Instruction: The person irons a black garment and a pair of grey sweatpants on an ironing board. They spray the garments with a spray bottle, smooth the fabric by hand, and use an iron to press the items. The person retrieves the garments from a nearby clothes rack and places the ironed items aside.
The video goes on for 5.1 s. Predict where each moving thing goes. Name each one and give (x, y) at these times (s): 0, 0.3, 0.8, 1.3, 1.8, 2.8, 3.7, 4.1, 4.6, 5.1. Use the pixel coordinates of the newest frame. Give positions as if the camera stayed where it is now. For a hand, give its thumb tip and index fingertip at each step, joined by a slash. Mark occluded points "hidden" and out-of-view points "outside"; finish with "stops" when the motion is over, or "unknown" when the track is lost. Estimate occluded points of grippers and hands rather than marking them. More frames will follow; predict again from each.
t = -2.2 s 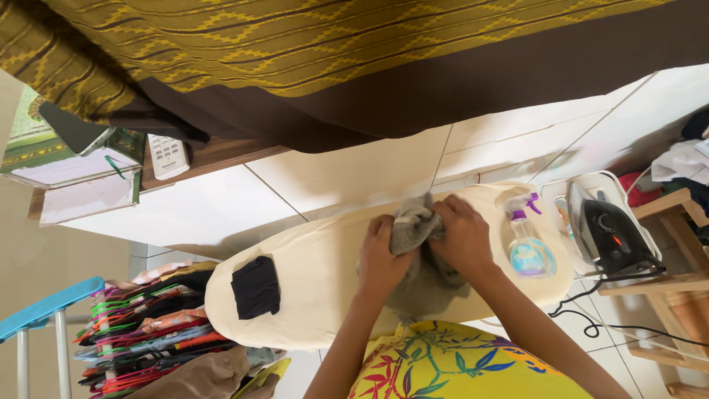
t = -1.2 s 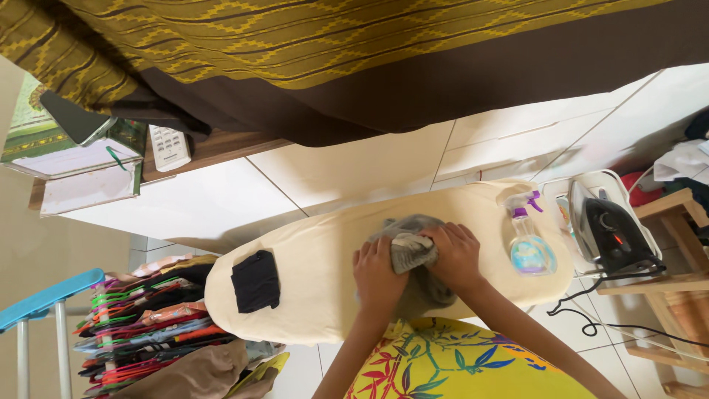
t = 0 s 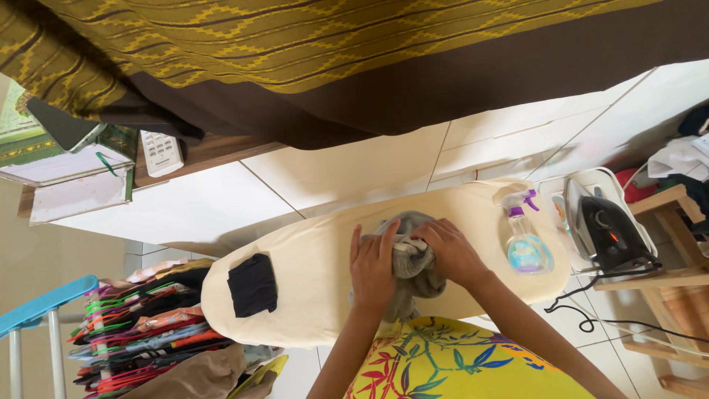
grey sweatpants: (408, 262) (420, 254) (414, 230) (398, 236) (405, 235) (404, 245) (401, 253) (416, 253) (408, 253) (419, 259)
left hand: (389, 251)/(395, 221) (403, 254)/(398, 222) (394, 225)/(396, 220) (400, 256)/(400, 255) (410, 254)/(399, 237) (399, 256)/(389, 240) (397, 247)/(383, 224) (426, 284)/(411, 255) (413, 257)/(393, 233) (426, 273)/(405, 252)
right hand: (422, 257)/(417, 238) (422, 252)/(426, 246) (414, 248)/(434, 240) (419, 263)/(421, 252) (421, 251)/(428, 244) (416, 258)/(418, 236) (409, 259)/(413, 237) (426, 251)/(431, 241) (418, 273)/(422, 248) (426, 250)/(432, 230)

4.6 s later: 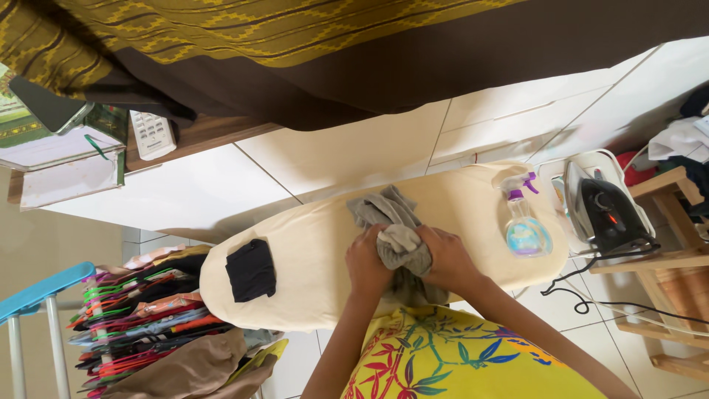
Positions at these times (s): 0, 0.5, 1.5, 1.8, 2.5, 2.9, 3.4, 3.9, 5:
grey sweatpants: (400, 242) (411, 248) (403, 250) (407, 249) (403, 251) (416, 252) (409, 248) (409, 252) (423, 235)
left hand: (405, 246)/(386, 222) (418, 262)/(397, 241) (403, 261)/(396, 244) (422, 279)/(412, 253) (402, 260)/(390, 246) (433, 280)/(419, 260) (411, 271)/(407, 253) (425, 278)/(414, 260) (433, 253)/(423, 236)
right hand: (410, 262)/(414, 237) (418, 239)/(424, 220) (413, 260)/(417, 240) (427, 254)/(435, 245) (418, 276)/(417, 242) (442, 246)/(450, 237) (418, 255)/(428, 232) (427, 268)/(433, 252) (431, 238)/(448, 228)

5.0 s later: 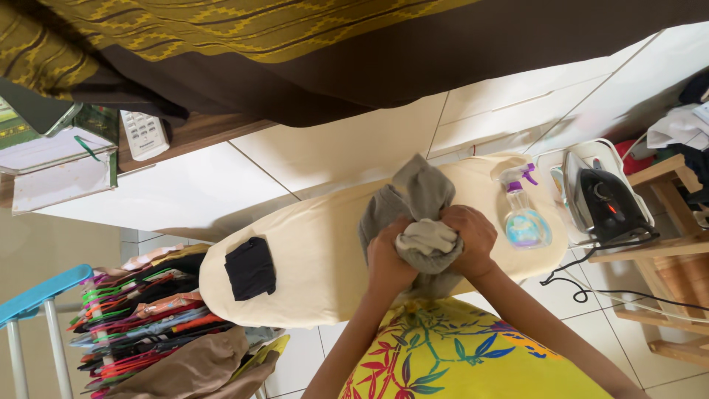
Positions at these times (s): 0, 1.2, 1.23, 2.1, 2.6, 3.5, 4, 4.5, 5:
grey sweatpants: (419, 227) (396, 249) (396, 249) (407, 246) (403, 248) (399, 252) (396, 245) (374, 242) (392, 207)
left hand: (429, 245)/(419, 229) (390, 247)/(380, 229) (391, 248)/(382, 232) (429, 285)/(417, 257) (416, 273)/(400, 248) (382, 246)/(376, 220) (384, 264)/(382, 230) (365, 250)/(359, 222) (280, 228)/(279, 214)
right hand: (427, 230)/(443, 220) (401, 270)/(407, 237) (401, 266)/(407, 234) (427, 233)/(436, 232) (405, 247)/(408, 226) (421, 268)/(404, 226) (406, 225)/(408, 187) (403, 227)/(401, 216) (568, 148)/(540, 138)

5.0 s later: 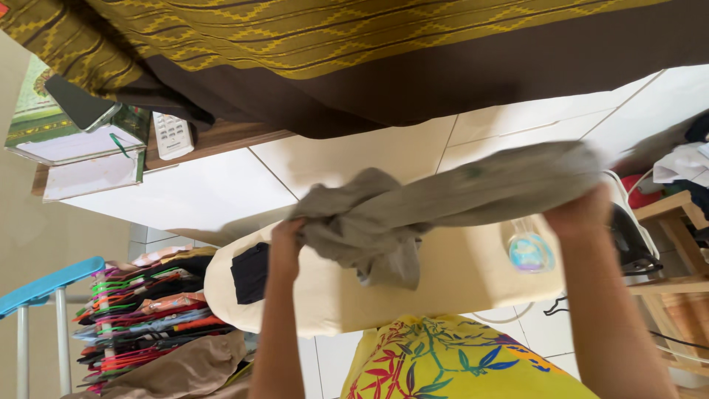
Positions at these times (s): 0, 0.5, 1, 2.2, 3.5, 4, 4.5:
grey sweatpants: (410, 211) (388, 230) (415, 240) (341, 257) (330, 251) stops
left hand: (300, 224)/(299, 211) (217, 229)/(233, 223) (384, 230)/(378, 221) (274, 247)/(256, 226) (403, 227)/(409, 207) (377, 219)/(377, 210) (379, 219)/(376, 212)
right hand: (593, 163)/(564, 152) (583, 189)/(574, 184) (422, 223)/(417, 202) (435, 244)/(439, 241) (442, 236)/(431, 227) (456, 209)/(456, 215) (456, 220)/(472, 215)

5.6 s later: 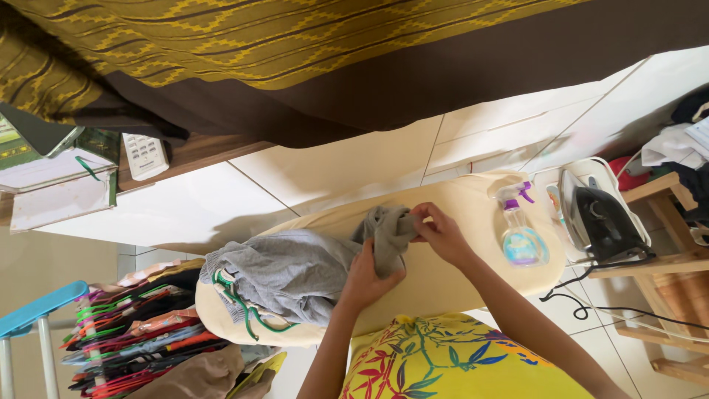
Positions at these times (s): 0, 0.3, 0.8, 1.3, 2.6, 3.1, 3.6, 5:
grey sweatpants: (308, 272) (311, 271) (311, 271) (310, 274) (332, 265) (354, 265) (355, 266) (348, 249)
left hand: (394, 268)/(377, 241) (379, 245)/(375, 240) (381, 248)/(377, 239) (381, 247)/(378, 229) (402, 219)/(403, 207) (394, 219)/(393, 191) (246, 239)/(232, 247) (241, 257)/(235, 265)
right hand: (417, 223)/(414, 217) (433, 221)/(428, 221) (444, 224)/(442, 225) (428, 225)/(426, 226) (453, 270)/(456, 269) (513, 279)/(521, 271) (496, 235)/(514, 227) (504, 208)/(510, 182)

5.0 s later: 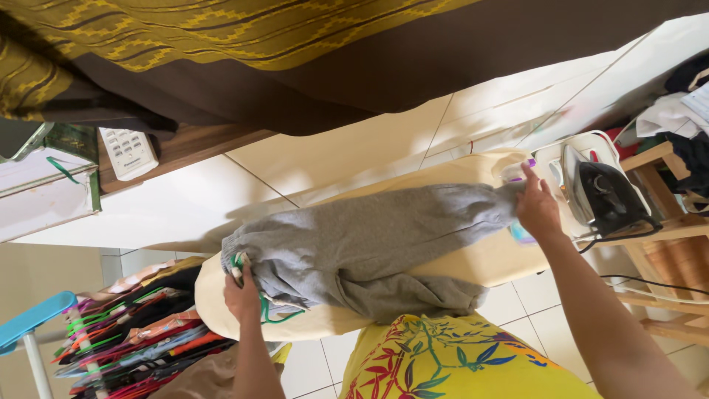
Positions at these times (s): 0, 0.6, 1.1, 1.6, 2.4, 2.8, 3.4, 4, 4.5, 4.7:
grey sweatpants: (360, 249) (367, 259) (371, 258) (373, 267) (368, 272) stops
spray bottle with purple trigger: (520, 216) (520, 216) (520, 216) (520, 216) (495, 297) (536, 300) (633, 342) (621, 199) (573, 208) (584, 210)
left hand: (247, 266)/(241, 274) (258, 286)/(244, 273) (355, 290)/(362, 279) (440, 301)/(446, 278) (310, 335)/(295, 321) (282, 316)/(266, 307) (318, 263)/(311, 247) (456, 284)/(459, 264) (484, 284)/(481, 265) (484, 282)/(480, 268)
right hand: (519, 195)/(525, 168) (531, 187)/(542, 171) (544, 202)/(549, 185) (538, 201)/(559, 176) (452, 274)/(438, 261) (486, 288)/(478, 265) (582, 313)/(573, 310) (591, 195)/(613, 178) (555, 209)/(573, 187) (552, 233)/(568, 216)

